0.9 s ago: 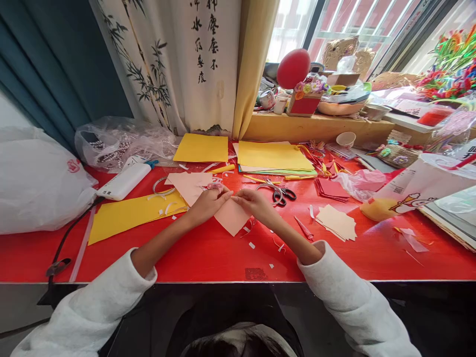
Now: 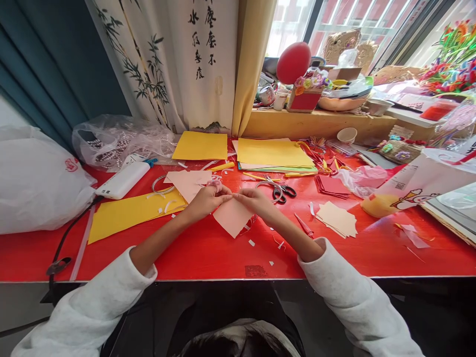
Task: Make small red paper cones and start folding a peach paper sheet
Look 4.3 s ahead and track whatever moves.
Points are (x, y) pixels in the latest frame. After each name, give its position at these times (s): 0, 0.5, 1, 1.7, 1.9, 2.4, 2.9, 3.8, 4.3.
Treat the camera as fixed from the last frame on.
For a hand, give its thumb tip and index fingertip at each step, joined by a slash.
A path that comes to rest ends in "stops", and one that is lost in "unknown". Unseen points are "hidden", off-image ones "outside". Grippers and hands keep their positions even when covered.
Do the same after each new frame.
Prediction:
left hand: (233, 196)/(231, 198) (233, 195)/(233, 197) (233, 196)/(234, 197) (235, 190)/(225, 202) (234, 190)/(226, 201) (231, 190)/(222, 200) (231, 189)/(219, 199) stops

